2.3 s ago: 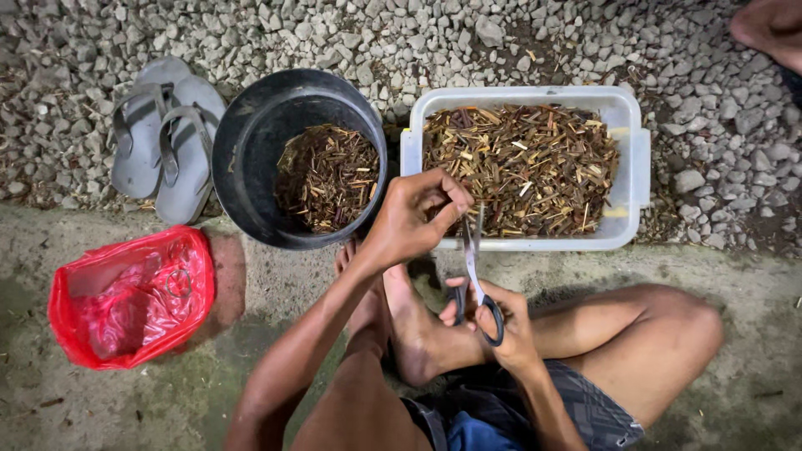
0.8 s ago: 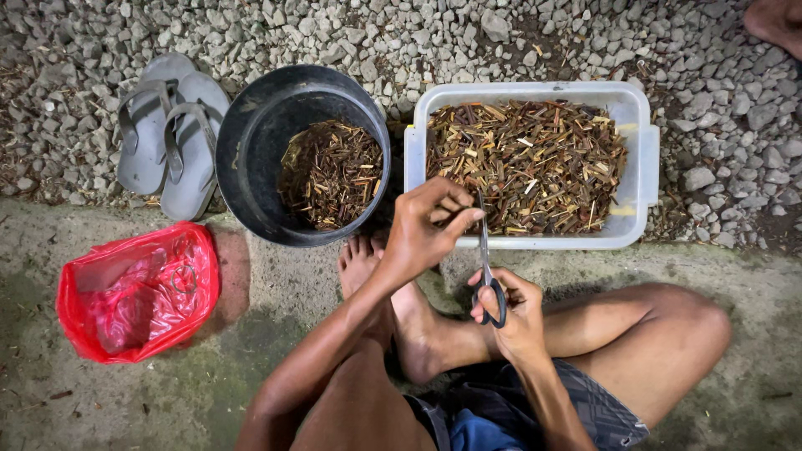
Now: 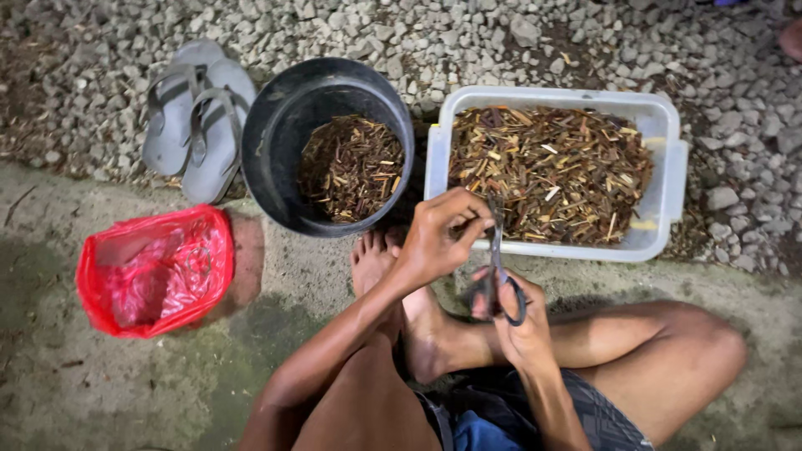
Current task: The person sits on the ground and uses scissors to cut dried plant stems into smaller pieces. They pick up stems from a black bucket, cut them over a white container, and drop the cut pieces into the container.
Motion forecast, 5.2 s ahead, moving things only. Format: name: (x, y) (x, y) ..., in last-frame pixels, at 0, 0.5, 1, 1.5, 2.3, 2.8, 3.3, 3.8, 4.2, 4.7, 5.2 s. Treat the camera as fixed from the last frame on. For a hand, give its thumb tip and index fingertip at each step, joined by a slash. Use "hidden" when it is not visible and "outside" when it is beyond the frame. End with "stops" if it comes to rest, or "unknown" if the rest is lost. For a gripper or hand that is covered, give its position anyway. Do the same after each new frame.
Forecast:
black-handled scissors: (496, 261) (498, 256) (498, 256) (499, 256) (495, 255) (504, 259) (503, 260) (501, 262) (504, 265) (506, 265) (486, 273)
left hand: (488, 223)/(486, 216) (400, 177)/(405, 168) (362, 160)/(372, 147) (366, 141)/(374, 139) (499, 221)/(495, 215) (488, 224)/(492, 214) (351, 133)/(355, 133) (340, 147)/(340, 140) (344, 143)/(341, 144) (338, 149)/(343, 147) (417, 191)/(426, 184)
right hand: (506, 285)/(478, 275) (517, 297)/(473, 271) (512, 297)/(473, 268) (505, 298)/(474, 268) (494, 293)/(476, 273) (491, 281)/(477, 273) (480, 288)/(479, 282) (479, 293)/(481, 286) (480, 294)/(483, 289) (483, 297)/(486, 288) (468, 306)/(465, 278)

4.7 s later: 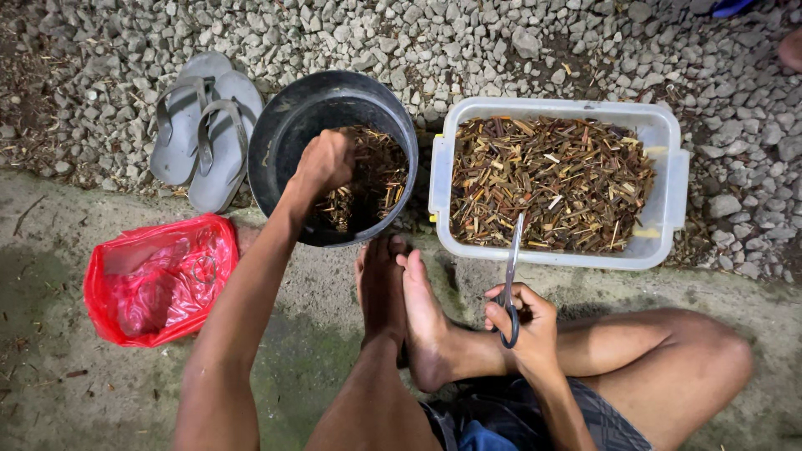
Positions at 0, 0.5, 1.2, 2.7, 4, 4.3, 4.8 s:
black-handled scissors: (511, 273) (491, 281) (506, 271) (548, 310) (485, 287) stops
dried plant stem: hidden (443, 191) (499, 229) hidden hidden hidden hidden
left hand: (344, 159)/(349, 157) (424, 200)/(433, 194) (486, 231)/(492, 229) (336, 208)/(342, 205) (466, 216)/(461, 217) (478, 206)/(475, 208) (488, 206)/(483, 208)
right hand: (489, 305)/(491, 296) (474, 314)/(471, 286) (485, 297)/(483, 288) (467, 303)/(454, 275) (477, 326)/(460, 297) (469, 314)/(463, 290) (467, 302)/(471, 305)

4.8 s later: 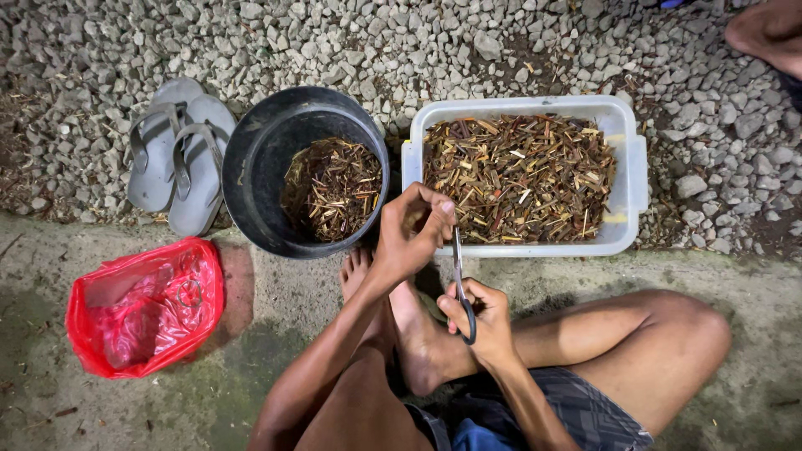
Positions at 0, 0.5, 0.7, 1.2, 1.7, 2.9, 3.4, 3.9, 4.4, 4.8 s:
black-handled scissors: (459, 278) (468, 274) (469, 272) (467, 270) (469, 258) (465, 266) (461, 289) (462, 284) (473, 265) (470, 252)
dried plant stem: (451, 218) (463, 223) (464, 225) (468, 225) (469, 226) (455, 203) hidden hidden hidden hidden
left hand: (450, 205)/(447, 208) (457, 214)/(454, 215) (458, 217)/(454, 218) (465, 220)/(460, 218) (466, 218)/(462, 217) (442, 207)/(450, 193) (308, 196)/(299, 181) (301, 175)/(301, 172) (456, 197)/(452, 193) (466, 215)/(453, 213)
right hand: (442, 300)/(447, 302) (452, 301)/(450, 288) (455, 302)/(454, 290) (456, 296)/(457, 290) (458, 282)/(454, 280) (453, 298)/(442, 280) (442, 336)/(442, 299) (450, 329)/(447, 282) (469, 302)/(455, 270) (473, 283)/(451, 266)

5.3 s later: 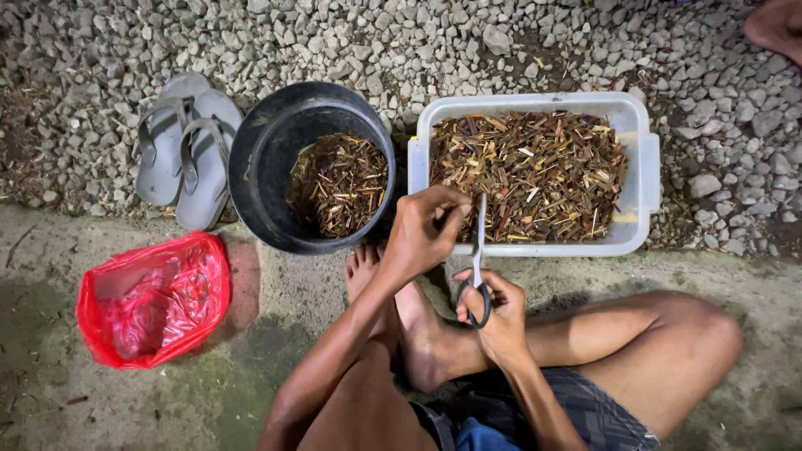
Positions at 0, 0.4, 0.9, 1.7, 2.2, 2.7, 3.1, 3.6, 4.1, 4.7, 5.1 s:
black-handled scissors: (477, 263) (480, 273) (477, 278) (480, 283) (485, 269) (492, 268) (499, 286) (512, 294) (508, 288) (499, 289) (507, 287)
dried plant stem: hidden hidden hidden (386, 176) (482, 201) (484, 218) (480, 229) (476, 232) hidden hidden hidden
left hand: (460, 209)/(463, 202) (359, 189)/(369, 180) (313, 195)/(311, 190) (376, 182)/(375, 184) (476, 203)/(475, 208) (475, 218)/(474, 223) (464, 233)/(462, 235) (463, 236)/(462, 233) (393, 187)/(402, 174) (313, 180)/(307, 171) (319, 173)/(312, 167)
right hand: (464, 288)/(460, 278) (466, 302)/(463, 290) (464, 313)/(456, 286) (486, 324)/(479, 274) (483, 308)/(489, 266) (493, 312)/(484, 267) (504, 325)/(493, 286) (513, 324)/(509, 293) (518, 327)/(518, 280) (505, 324)/(508, 281) (515, 327)/(514, 282)

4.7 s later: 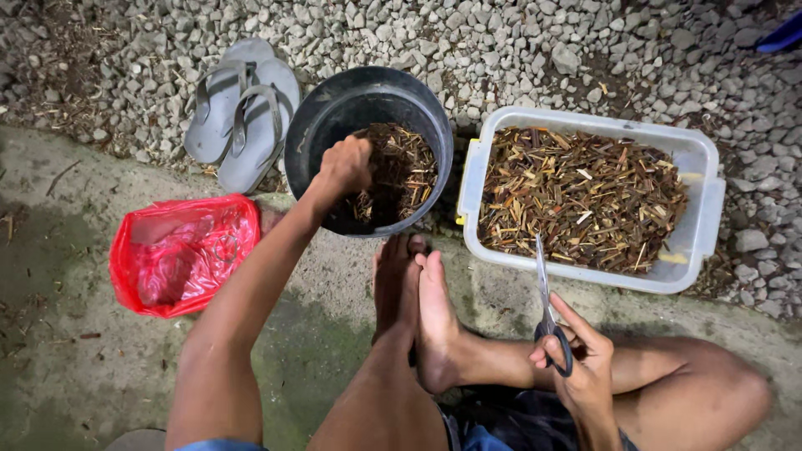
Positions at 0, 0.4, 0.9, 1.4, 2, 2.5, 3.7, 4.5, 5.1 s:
black-handled scissors: (545, 303) (555, 302) (565, 299) (562, 295) (554, 274) (545, 277) (548, 278) (546, 300) (539, 307)
dried plant stem: hidden hidden hidden (454, 161) (558, 241) (550, 235) (559, 231) hidden hidden
left hand: (368, 164)/(364, 153) (376, 157)/(371, 150) (383, 157)/(377, 143) (442, 153)/(448, 147) (543, 238)/(545, 230) (543, 233)/(543, 229) (557, 224)/(539, 224) (397, 152)/(396, 160) (382, 179)/(386, 180)
right hand: (548, 339)/(554, 297) (560, 343)/(561, 299) (564, 337)/(567, 295) (570, 337)/(559, 282) (564, 315)/(526, 274) (536, 307)/(528, 289) (527, 310)/(526, 292) (526, 338)/(529, 292) (534, 349)/(545, 302)

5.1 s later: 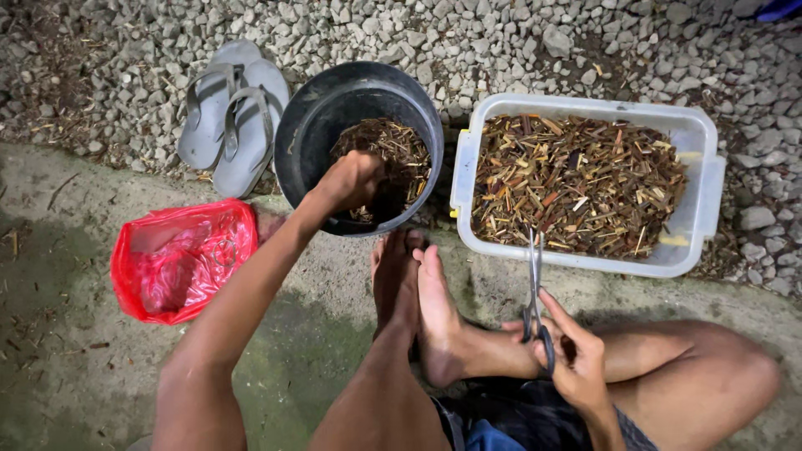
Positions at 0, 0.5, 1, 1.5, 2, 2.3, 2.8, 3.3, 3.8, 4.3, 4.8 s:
black-handled scissors: (535, 298) (542, 293) (532, 285) (545, 282) (551, 294) (554, 298) (524, 286) (524, 269) (545, 269) (539, 284) (540, 292)
dried plant stem: hidden (410, 163) (530, 228) hidden hidden hidden hidden hidden hidden hidden hidden
dried plant stem: hidden hidden hidden hidden hidden hidden (514, 189) (523, 218) hidden hidden hidden
left hand: (372, 175)/(376, 176) (402, 160)/(400, 160) (520, 225)/(517, 219) (506, 194)/(527, 191) (393, 184)/(399, 170) (397, 164)/(407, 161) (495, 193)/(504, 186) (511, 220)/(515, 215) (489, 190)/(503, 180) (389, 196)/(397, 181) (385, 191)/(390, 187)
right hand: (531, 340)/(541, 292) (538, 337)/(549, 287) (531, 331)/(525, 285) (559, 321)/(527, 298) (562, 334)/(537, 308) (561, 340)/(535, 312) (528, 332)/(509, 299) (519, 299)/(509, 284) (566, 312)/(528, 295) (537, 317)/(520, 299) (537, 327)/(522, 310)

